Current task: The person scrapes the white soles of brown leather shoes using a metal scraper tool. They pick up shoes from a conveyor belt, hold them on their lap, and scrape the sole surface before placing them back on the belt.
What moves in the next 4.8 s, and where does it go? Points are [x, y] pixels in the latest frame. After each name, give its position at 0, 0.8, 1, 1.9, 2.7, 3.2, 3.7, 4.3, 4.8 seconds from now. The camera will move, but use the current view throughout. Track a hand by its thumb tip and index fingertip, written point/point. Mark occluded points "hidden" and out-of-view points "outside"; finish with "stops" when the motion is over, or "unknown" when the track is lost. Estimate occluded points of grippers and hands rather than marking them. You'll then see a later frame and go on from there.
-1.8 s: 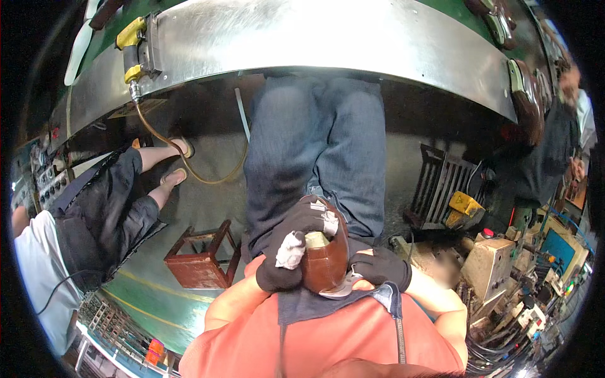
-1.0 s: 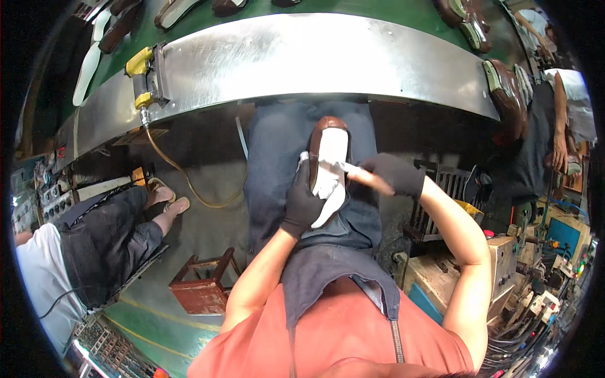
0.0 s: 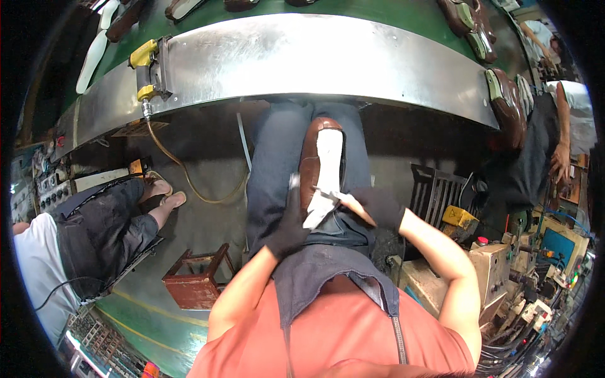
metal scraper tool: [344, 199] [352, 210] [358, 220] [330, 198] [357, 177] [354, 163] [351, 185] [356, 149] [353, 153]
brown leather shoe with white sole: [322, 170] [326, 174] [272, 184] [314, 144] [321, 156] [327, 159] [350, 82] outside outside
brown leather shoe with white sole: hidden hidden hidden hidden hidden outside outside outside [302, 21]
left hand: [318, 207]/[300, 176] [305, 211]/[295, 181] [284, 174]/[263, 145] [313, 165]/[290, 145] [309, 155]/[320, 156] [334, 181]/[326, 149] [363, 67]/[367, 71] outside [288, 36]/[283, 33]
right hand: [342, 203]/[349, 204] [363, 222]/[368, 224] [368, 234]/[371, 238] [341, 210]/[350, 204] [367, 188]/[378, 191] [356, 176]/[361, 176] [356, 184]/[340, 197] [358, 150]/[348, 156] [356, 151]/[351, 150]

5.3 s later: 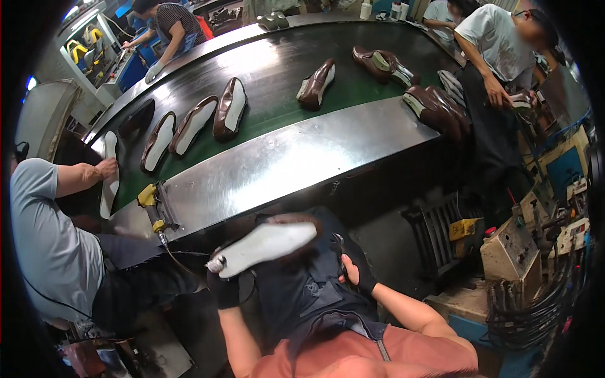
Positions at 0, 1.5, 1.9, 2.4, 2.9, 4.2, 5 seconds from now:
metal scraper tool: [340, 255] [333, 238] [341, 234] [330, 258] [312, 259] [365, 244] [350, 238]
brown leather shoe with white sole: [265, 246] [280, 93] [280, 93] [280, 93] [280, 93] [280, 93] [291, 88]
brown leather shoe with white sole: [372, 63] [361, 60] [338, 124] [319, 282] [305, 284] [300, 137] [319, 80]
left hand: [213, 257]/[216, 244] [367, 74]/[345, 66] [315, 138]/[297, 118] [332, 308]/[306, 267] [325, 310]/[297, 271] [248, 126]/[251, 120] [297, 107]/[275, 102]
right hand: [344, 253]/[337, 252] [335, 233]/[332, 237] [347, 234]/[340, 231] [335, 283]/[326, 259] [313, 297]/[306, 265] [355, 251]/[355, 263] [341, 248]/[343, 247]

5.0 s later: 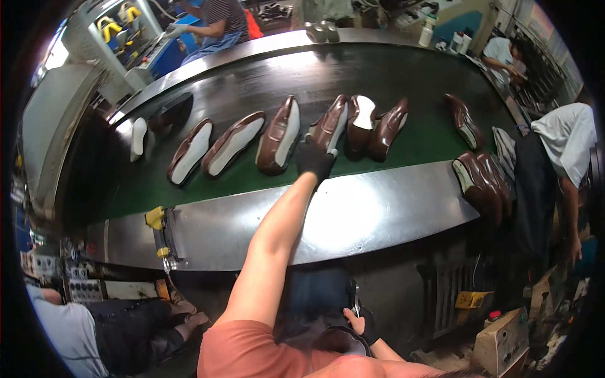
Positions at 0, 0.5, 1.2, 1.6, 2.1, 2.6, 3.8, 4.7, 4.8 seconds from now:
metal scraper tool: [355, 301] [351, 312] [304, 328] [316, 372] [316, 295] [326, 319] [307, 344] [321, 331] [319, 330]
brown leather shoe with white sole: [329, 128] [245, 328] [287, 320] [288, 352] [299, 306] [308, 304] stops
left hand: [332, 152]/[309, 139] [234, 318]/[217, 294] [257, 279]/[292, 281] [264, 323]/[296, 321] [294, 309]/[288, 296] [301, 300]/[295, 286] [309, 338]/[299, 319] [296, 311]/[292, 299] [296, 312]/[289, 299]
right hand: [343, 310]/[346, 306] [338, 328]/[344, 331] [300, 320]/[294, 329] [314, 372]/[316, 362] [321, 302]/[322, 312] [329, 318]/[337, 332] [314, 347]/[319, 342] [328, 340]/[341, 338] [329, 338]/[343, 335]

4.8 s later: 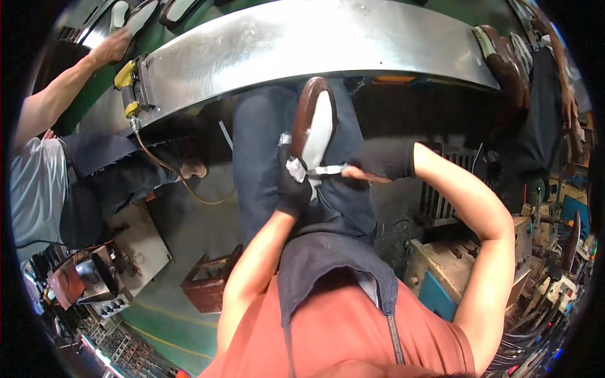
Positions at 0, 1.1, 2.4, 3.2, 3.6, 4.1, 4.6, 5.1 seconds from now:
metal scraper tool: [331, 170] [301, 205] [349, 166] [345, 129] [353, 147] [304, 151] [328, 261] [314, 217]
brown leather shoe with white sole: [312, 134] [310, 138] [348, 14] outside outside outside hidden hidden
brown leather shoe with white sole: hidden hidden outside outside [255, 179] [290, 149] [285, 217] [296, 181]
left hand: [297, 155]/[286, 142] [313, 162]/[296, 128] outside outside [245, 170]/[231, 137] [257, 80]/[300, 96] [280, 208]/[305, 187] [263, 150]/[289, 145]
right hand: [346, 181]/[361, 179] [326, 189]/[339, 177] [351, 163]/[340, 174] [344, 128]/[342, 124] [358, 148]/[345, 164] [307, 148]/[294, 163] [327, 256]/[317, 240] [320, 229]/[317, 214]

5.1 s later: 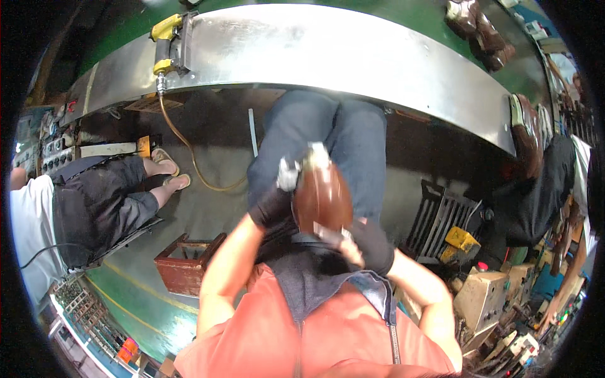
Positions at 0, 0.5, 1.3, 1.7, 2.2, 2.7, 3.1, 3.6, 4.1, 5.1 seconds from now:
metal scraper tool: [331, 235] [363, 166] [334, 171] [343, 200] [318, 226] [414, 199] [359, 196] [360, 193] [357, 190] [379, 204]
brown leather shoe with white sole: [321, 197] [334, 169] [329, 169] [332, 157] [332, 161] [280, 176] [356, 166] [351, 155] [344, 161] [352, 164]
left hand: [293, 155]/[318, 156] [330, 180]/[309, 146] [320, 178]/[318, 158] [318, 186]/[314, 175] [322, 203]/[320, 184] [290, 144]/[260, 104] [329, 206]/[322, 172] [334, 176]/[313, 147] [316, 140]/[334, 139] [344, 148]/[338, 138]
right hand: [335, 249]/[333, 233] [362, 172]/[364, 177] [343, 189]/[347, 188] [353, 218]/[354, 213] [336, 243]/[341, 228] [414, 223]/[405, 231] [361, 216]/[367, 213] [374, 206]/[387, 211] [368, 201]/[364, 209] [387, 223]/[388, 227]

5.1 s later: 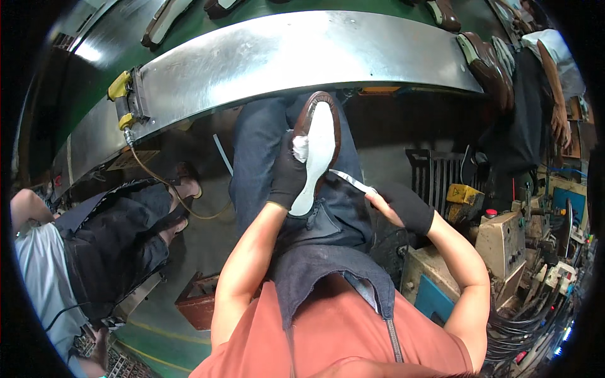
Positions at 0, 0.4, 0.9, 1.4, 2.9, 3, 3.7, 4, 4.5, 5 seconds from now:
metal scraper tool: [354, 182] [351, 158] [330, 170] [325, 138] [296, 163] [295, 163] [328, 266] [327, 265] [321, 144] [319, 163]
brown leather shoe with white sole: [314, 153] [311, 157] [334, 19] outside hidden hidden hidden hidden hidden hidden
brown leather shoe with white sole: hidden hidden hidden hidden [288, 157] [287, 157] [299, 234] [300, 232] [303, 159] [311, 165]
left hand: [303, 141]/[298, 134] [320, 174]/[303, 133] [340, 7]/[338, 9] outside [253, 111]/[289, 116] [249, 113]/[288, 118] [256, 208]/[310, 207] [257, 198]/[300, 197] [287, 153]/[272, 139] [302, 184]/[296, 161]
right hand: [366, 198]/[371, 202] [361, 175]/[365, 179] [334, 177]/[330, 190] [328, 139]/[324, 148] [310, 174]/[293, 189] [306, 176]/[292, 195] [328, 267]/[335, 249] [327, 266]/[333, 248] [323, 142]/[321, 169] [334, 172]/[350, 168]

